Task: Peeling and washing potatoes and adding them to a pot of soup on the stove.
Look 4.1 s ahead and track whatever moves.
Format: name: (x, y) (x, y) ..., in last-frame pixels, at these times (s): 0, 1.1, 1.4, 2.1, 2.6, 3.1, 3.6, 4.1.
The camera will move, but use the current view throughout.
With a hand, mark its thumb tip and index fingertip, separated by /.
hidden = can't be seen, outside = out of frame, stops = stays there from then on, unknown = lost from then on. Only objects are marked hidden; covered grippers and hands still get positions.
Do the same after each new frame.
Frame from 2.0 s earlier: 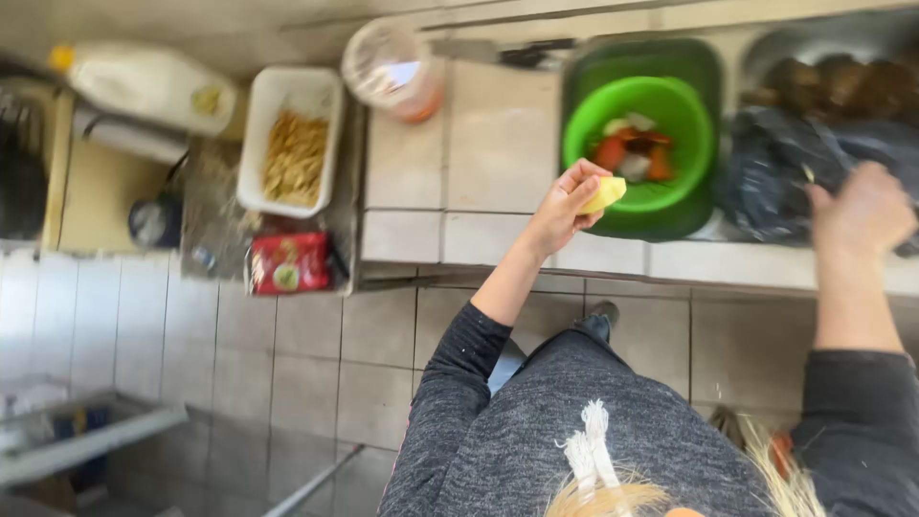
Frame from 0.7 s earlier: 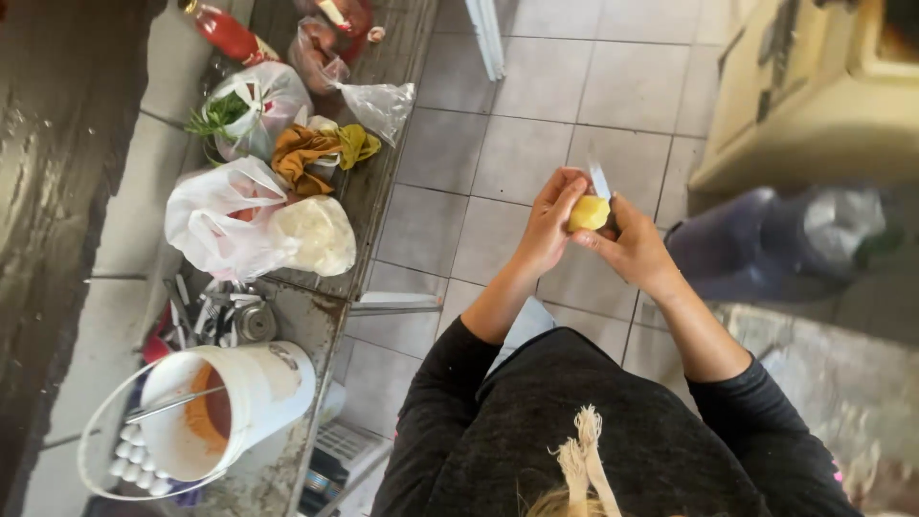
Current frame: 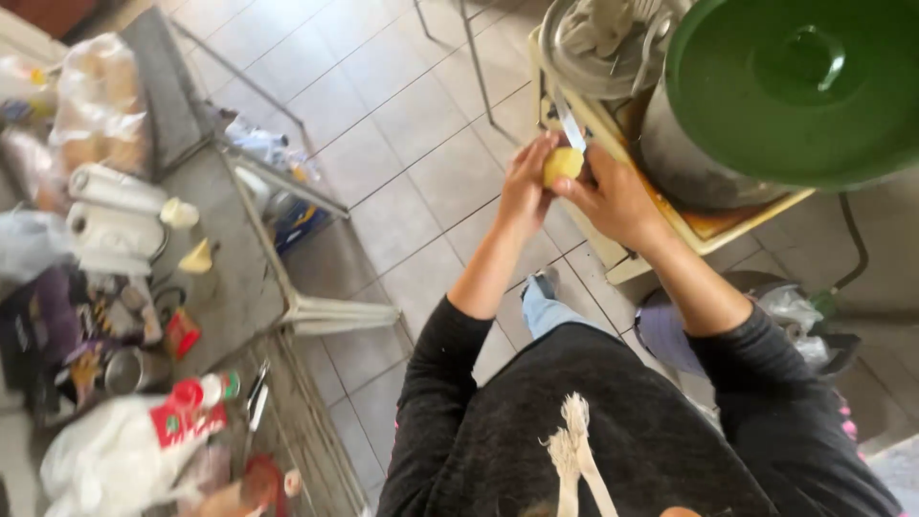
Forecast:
peeled yellow potato piece: (563, 167) outside outside outside outside outside outside outside
small black-handled knife: (572, 129) outside outside outside outside outside outside outside
left hand: (547, 138)/(566, 138) outside outside outside outside outside outside outside
right hand: (558, 181)/(580, 168) outside outside outside outside outside outside outside

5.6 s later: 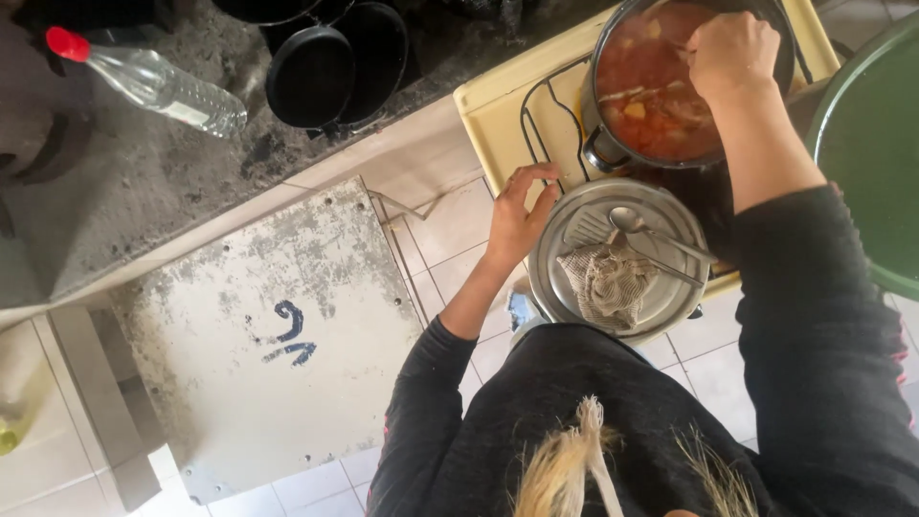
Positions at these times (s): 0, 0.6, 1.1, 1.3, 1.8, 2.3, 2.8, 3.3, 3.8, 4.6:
small black-handled knife: (684, 55) hidden hidden hidden (597, 216) (531, 176) (523, 206) (528, 213) (526, 222) (532, 230)
metal spoon: (646, 230) (646, 230) (646, 230) (646, 230) (648, 225) (710, 106) (709, 77) (675, 135) (688, 26) hidden
left hand: (551, 188)/(552, 177) (517, 218)/(519, 213) (519, 223)/(521, 219) (545, 227)/(550, 220) (595, 185)/(607, 195) (532, 214)/(530, 184) (518, 234)/(518, 207) (522, 236)/(525, 209) (521, 247)/(523, 221) (533, 244)/(535, 219)
right hand: (701, 57)/(690, 52) (714, 95)/(716, 98) (710, 128)/(714, 128) (725, 121)/(726, 116) (663, 235)/(664, 229) (737, 135)/(760, 129) (730, 65)/(732, 68) (691, 127)/(693, 132) (749, 24)/(751, 25) unknown

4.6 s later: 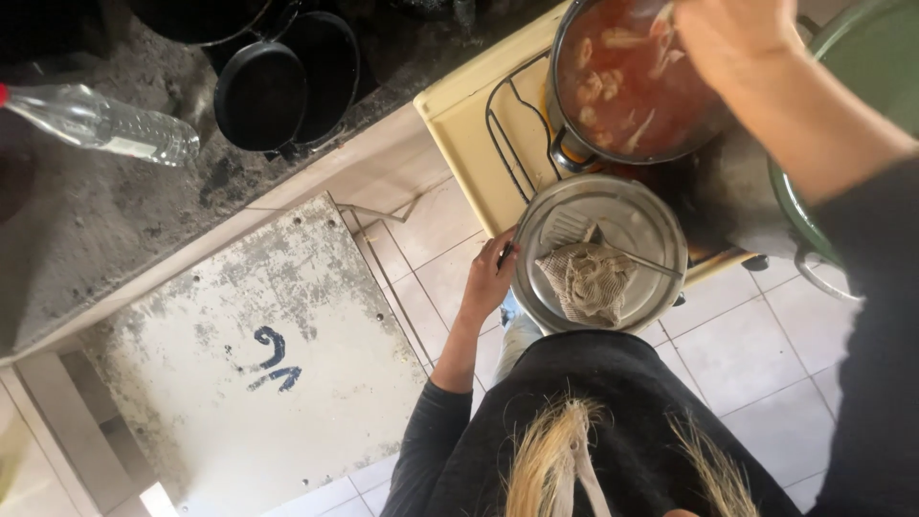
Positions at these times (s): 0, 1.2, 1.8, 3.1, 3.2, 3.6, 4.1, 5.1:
small black-handled knife: (511, 241) (502, 233) (495, 221) (498, 231) (496, 230) (497, 233) (520, 230) outside
metal spoon: hidden (652, 90) (640, 89) (698, 381) (702, 400) (638, 130) (608, 207) hidden
left hand: (513, 256)/(513, 230) (496, 262)/(497, 236) (491, 254)/(490, 229) (491, 263)/(492, 237) (490, 263)/(490, 237) (490, 264)/(492, 240) (522, 251)/(521, 227) (909, 471)/(904, 455)

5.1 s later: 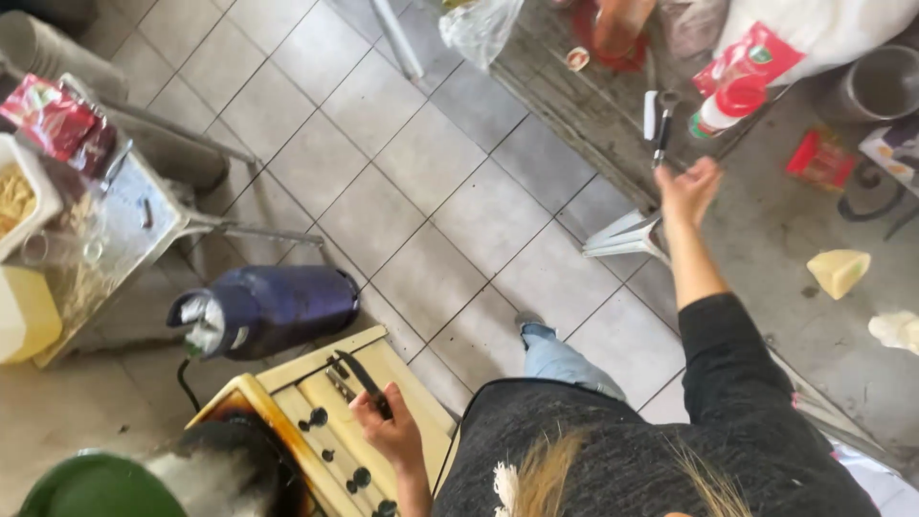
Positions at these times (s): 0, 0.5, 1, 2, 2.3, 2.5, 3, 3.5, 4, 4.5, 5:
small black-handled knife: (365, 385) (368, 377) outside outside outside outside outside (336, 251) (259, 74) outside outside
salt container with red lid: (725, 109) (694, 107) (192, 402) outside outside outside (273, 388) (654, 88) hidden hidden hidden
left hand: (390, 385)/(378, 392) (384, 381)/(371, 386) outside outside outside outside outside (347, 276)/(350, 269) (262, 83)/(277, 82) outside outside/(2, 5)
right hand: (659, 168)/(696, 161) (669, 121)/(712, 88) (250, 403)/(211, 404) outside outside outside (284, 421)/(259, 361) (633, 94)/(679, 65) unknown

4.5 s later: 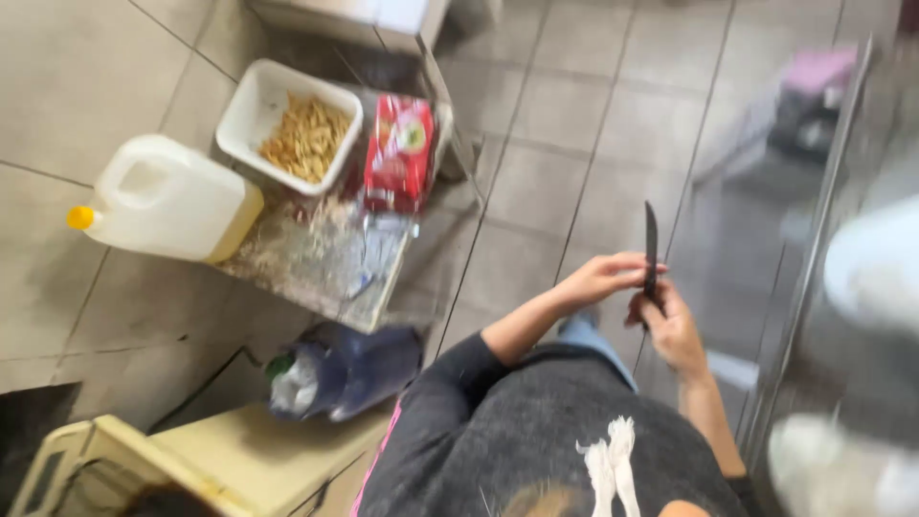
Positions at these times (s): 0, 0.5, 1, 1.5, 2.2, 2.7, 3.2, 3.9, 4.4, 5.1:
small black-handled knife: (650, 258) outside outside outside outside outside outside outside outside outside
left hand: (641, 284)/(657, 275) (484, 69)/(486, 72) outside outside outside outside outside outside outside outside
right hand: (643, 299)/(636, 285) outside outside outside outside outside outside outside outside outside

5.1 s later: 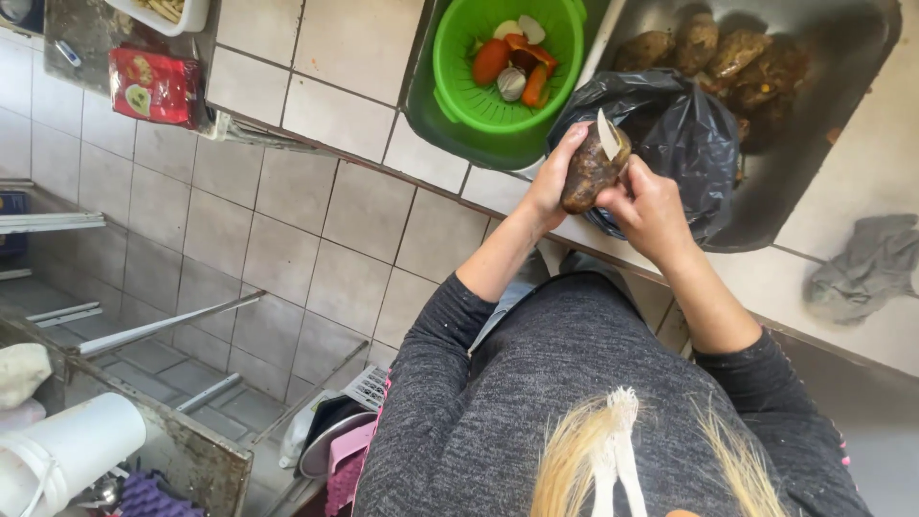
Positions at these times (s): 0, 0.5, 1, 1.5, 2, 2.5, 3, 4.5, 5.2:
small black-handled knife: (610, 144) (589, 167) (630, 147) (609, 156) (593, 163) (592, 177) (642, 145) (631, 143) (595, 172)
large brown potato: (593, 168) (594, 146) (597, 157) (603, 161) (597, 161) (607, 164) (601, 180) (599, 177) (596, 167)
left hand: (580, 130)/(605, 126) (566, 120)/(578, 112) (579, 172)/(570, 154) (577, 170)/(572, 164) (580, 139)/(616, 140) (593, 133)/(617, 144) (603, 148)/(631, 141) (597, 143)/(626, 137) (592, 135)/(618, 126)
right hand: (593, 192)/(617, 179) (594, 186)/(601, 186) (626, 169)/(632, 165) (613, 178)/(612, 182) (575, 201)/(591, 195) (595, 195)/(609, 205) (587, 220)/(639, 199) (579, 208)/(626, 192) (595, 195)/(606, 206)

